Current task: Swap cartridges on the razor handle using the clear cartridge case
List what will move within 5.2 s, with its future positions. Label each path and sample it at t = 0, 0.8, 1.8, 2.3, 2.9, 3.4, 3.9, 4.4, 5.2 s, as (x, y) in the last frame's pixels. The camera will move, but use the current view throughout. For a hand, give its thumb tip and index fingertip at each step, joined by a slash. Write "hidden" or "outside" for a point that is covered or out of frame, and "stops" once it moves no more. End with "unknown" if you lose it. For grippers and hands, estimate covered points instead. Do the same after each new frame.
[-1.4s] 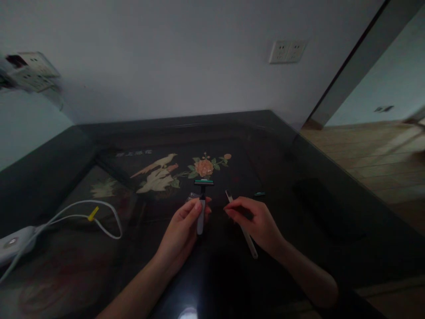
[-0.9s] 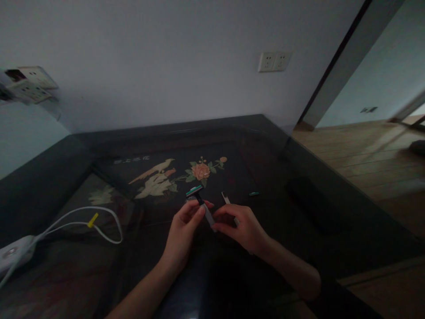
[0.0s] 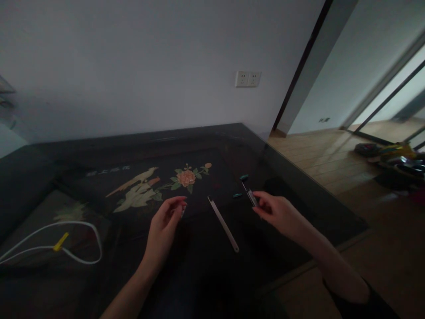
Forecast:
gray-handled razor: (250, 192) (241, 216) (246, 216) stops
clear cartridge case: (177, 210) (177, 210) (177, 210) (177, 210) (177, 211) (227, 181) (248, 191) (245, 192) (245, 196)
small dark razor cartridge: (237, 195) (237, 195) (240, 194) (241, 194) (253, 206) (252, 205) (251, 196) (248, 197) (248, 199)
slim white utility knife: (224, 225) (225, 225) (236, 219) stops
left hand: (183, 205)/(184, 200) (221, 246)/(230, 228) (236, 238)/(241, 220) (200, 210)/(205, 202) (177, 217)/(175, 205) (230, 189)/(225, 176) (249, 196)/(245, 189) (246, 199)/(242, 192) (246, 202)/(243, 193)
right hand: (253, 209)/(247, 200) (244, 225)/(240, 211) (251, 203)/(246, 197) (243, 195)/(242, 195) (257, 206)/(257, 207) (257, 209)/(254, 205) (263, 213)/(255, 207) (258, 211)/(254, 208) (257, 211)/(254, 209)

